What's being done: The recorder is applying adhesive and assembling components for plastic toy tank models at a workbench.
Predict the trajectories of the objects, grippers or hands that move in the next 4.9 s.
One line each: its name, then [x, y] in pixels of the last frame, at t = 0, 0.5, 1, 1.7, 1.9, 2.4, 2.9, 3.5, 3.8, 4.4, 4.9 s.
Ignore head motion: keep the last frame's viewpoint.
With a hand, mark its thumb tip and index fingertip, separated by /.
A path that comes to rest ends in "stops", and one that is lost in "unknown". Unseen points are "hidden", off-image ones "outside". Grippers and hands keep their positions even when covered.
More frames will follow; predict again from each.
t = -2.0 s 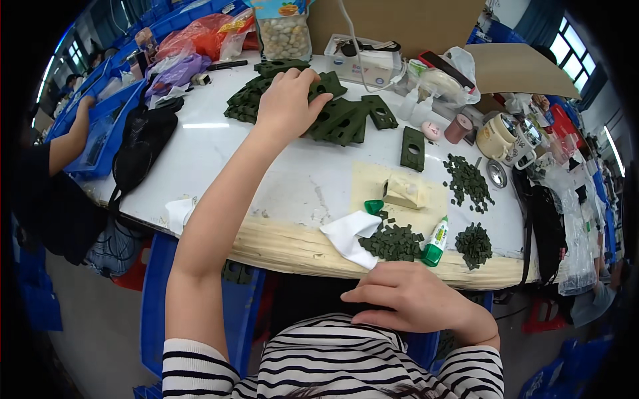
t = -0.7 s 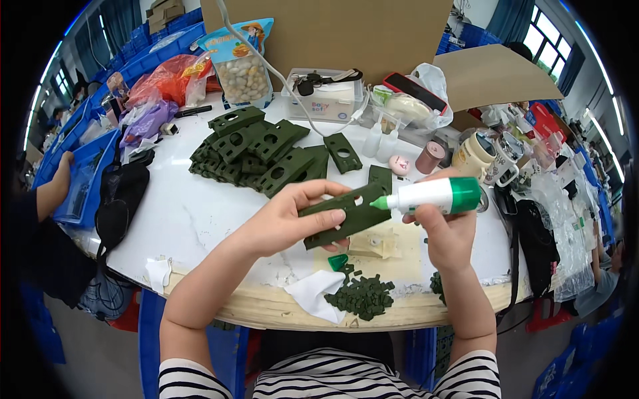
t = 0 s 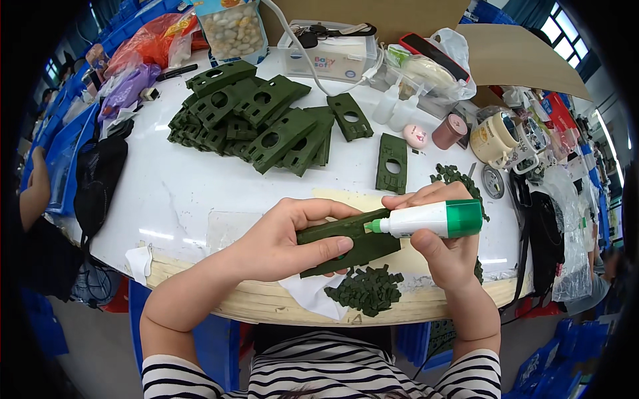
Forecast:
white and green glue bottle: [426, 219] [425, 224] [426, 224] [431, 224] [428, 225] [426, 227] [430, 223] [419, 232] [408, 235] [405, 237] [402, 238]
green plastic tank hull: [347, 242] [348, 242] [348, 241] [348, 241] [348, 241] [348, 241] [349, 240] [346, 192] stops
right hand: [406, 238]/[415, 204] [401, 243]/[415, 207] [402, 242]/[415, 209] [410, 241]/[418, 206] [408, 243]/[416, 208] [402, 243]/[414, 211] [413, 235]/[421, 204] [406, 260]/[409, 210] [388, 262]/[397, 216] unknown

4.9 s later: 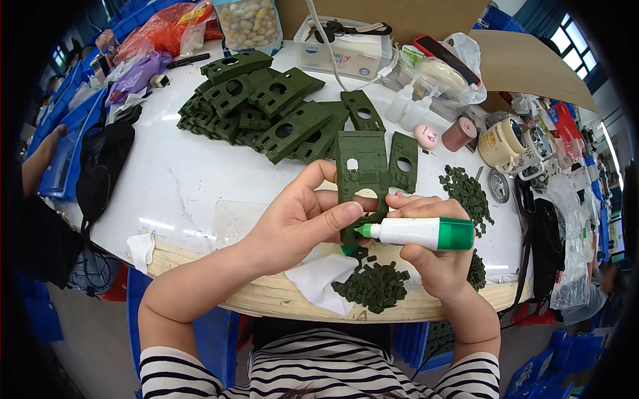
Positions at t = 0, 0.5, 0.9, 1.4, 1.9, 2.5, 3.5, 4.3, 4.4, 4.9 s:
white and green glue bottle: [417, 232] [418, 233] [429, 227] [443, 218] [443, 215] [442, 217] [443, 220] [458, 205] [462, 203] [464, 208]
green plastic tank hull: [362, 187] [362, 187] [362, 186] [363, 185] [361, 184] [361, 184] [362, 184] [358, 183] [347, 181] [187, 198]
left hand: [354, 203]/[354, 184] [353, 199]/[355, 180] [352, 198]/[353, 179] [353, 197]/[354, 180] [346, 193]/[355, 175] [346, 193]/[354, 173] [348, 189]/[353, 177] [343, 186]/[351, 171] [329, 189]/[340, 173] [174, 199]/[169, 178]

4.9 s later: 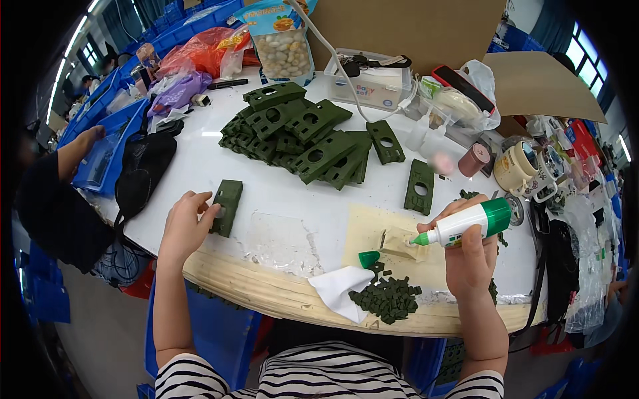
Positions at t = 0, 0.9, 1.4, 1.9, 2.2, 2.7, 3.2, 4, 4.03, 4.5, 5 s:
white and green glue bottle: [464, 223] [479, 224] [458, 226] [456, 228] [456, 229] [456, 229] [459, 228] [457, 228] stops
green plastic tank hull: [274, 95] [363, 203] [385, 242] [383, 243] [384, 244] [383, 243] [384, 241] stops
left hand: [212, 208]/[209, 189] [344, 223]/[365, 173] [372, 265]/[391, 218] [371, 267]/[389, 219] [371, 267]/[389, 219] [371, 267]/[390, 218] [371, 263]/[390, 214] stops
right hand: [476, 225]/[455, 215] [485, 231]/[466, 213] [450, 239]/[452, 212] [442, 242]/[446, 213] [442, 242]/[447, 213] [444, 241]/[447, 214] [452, 238]/[453, 213] [445, 242]/[449, 213] stops

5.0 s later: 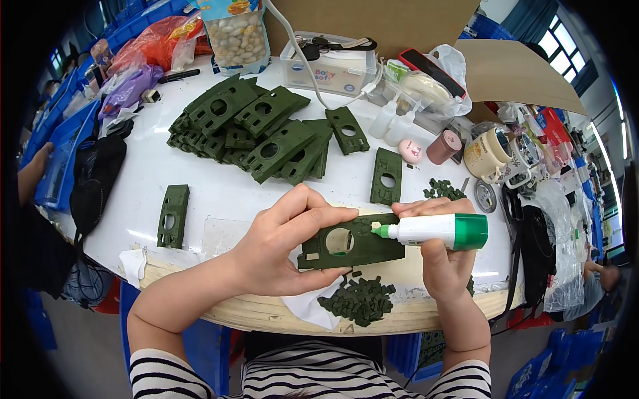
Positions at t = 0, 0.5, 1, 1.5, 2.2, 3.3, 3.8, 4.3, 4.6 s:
white and green glue bottle: [433, 230] [444, 221] [406, 249] [401, 253] [400, 253] [399, 256] [431, 230] [426, 235] [425, 236]
green plastic tank hull: [351, 241] [341, 217] [349, 286] [348, 287] hidden [346, 286] stops
left hand: [340, 268]/[354, 214] [328, 233]/[334, 167] [339, 283]/[370, 230] [338, 285]/[369, 235] unknown
right hand: [421, 246]/[424, 212] [459, 229]/[435, 209] [388, 274]/[397, 232] [383, 278]/[393, 235] [382, 276]/[392, 235] [378, 284]/[386, 238] [431, 243]/[420, 218] [414, 251]/[414, 223] [413, 252]/[412, 224]

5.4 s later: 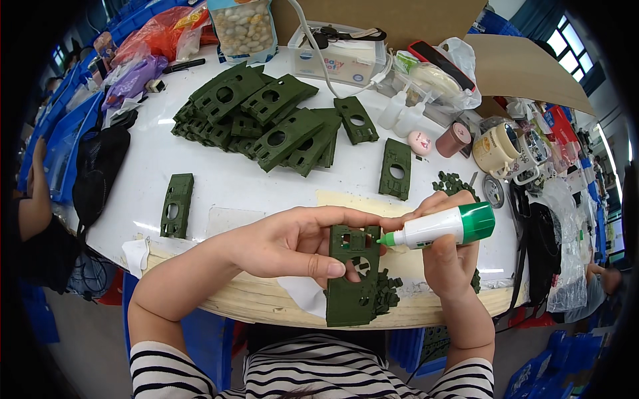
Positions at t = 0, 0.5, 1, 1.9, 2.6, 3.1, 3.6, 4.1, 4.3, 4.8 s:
white and green glue bottle: [439, 226] [435, 231] [435, 231] [462, 203] [465, 194] [469, 191] [455, 216] [456, 220] [455, 224] [457, 228]
green plastic tank hull: [353, 275] [353, 275] [353, 275] [212, 222] [186, 208] stops
green plastic tank hull: [287, 139] [287, 139] [287, 139] [287, 139] [288, 135] [317, 145] [371, 233] [369, 235] stops
left hand: [344, 271]/[381, 221] [340, 272]/[379, 219] [343, 270]/[380, 218] [218, 240]/[185, 213] [282, 160]/[256, 143] [291, 179]/[283, 133] [341, 249]/[364, 202] [343, 252]/[363, 205] [344, 253]/[361, 206] [344, 254]/[359, 209]
right hand: [434, 242]/[427, 214] [427, 249]/[421, 218] [436, 245]/[426, 213] [482, 201]/[458, 184] [480, 191]/[460, 177] [484, 192]/[466, 177] [451, 230]/[449, 199] [446, 234]/[448, 200] [439, 241]/[444, 204] [439, 247]/[444, 205]

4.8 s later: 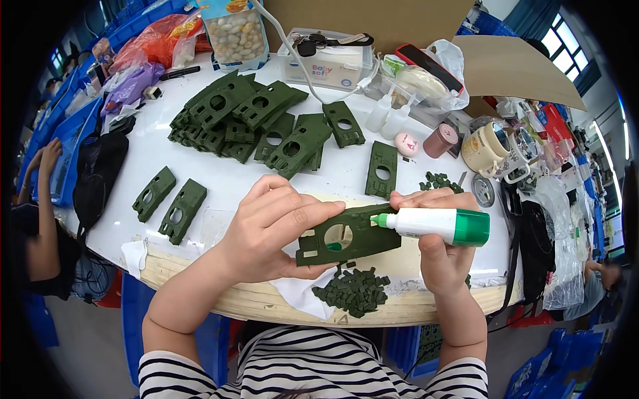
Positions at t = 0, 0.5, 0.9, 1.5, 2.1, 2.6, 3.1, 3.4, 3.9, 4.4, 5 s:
white and green glue bottle: [434, 224] [434, 225] [433, 225] [435, 228] [436, 227] [443, 221] [397, 248] stops
green plastic tank hull: [348, 235] [348, 235] [349, 235] [348, 234] [348, 234] [343, 237] [347, 291] stops
left hand: [329, 251]/[340, 208] [328, 253]/[340, 208] [327, 254]/[341, 207] [325, 254]/[339, 206] [324, 254]/[338, 205] [319, 253]/[331, 178] [330, 284]/[363, 234] [327, 288]/[360, 239] [327, 288]/[360, 240] [331, 280]/[361, 237] [331, 281]/[361, 237]
right hand: [416, 243]/[422, 203] [418, 245]/[421, 205] [419, 244]/[422, 205] [419, 246]/[426, 207] [427, 243]/[428, 207] [451, 236]/[434, 202] [380, 279]/[386, 230] [376, 276]/[381, 229] stops

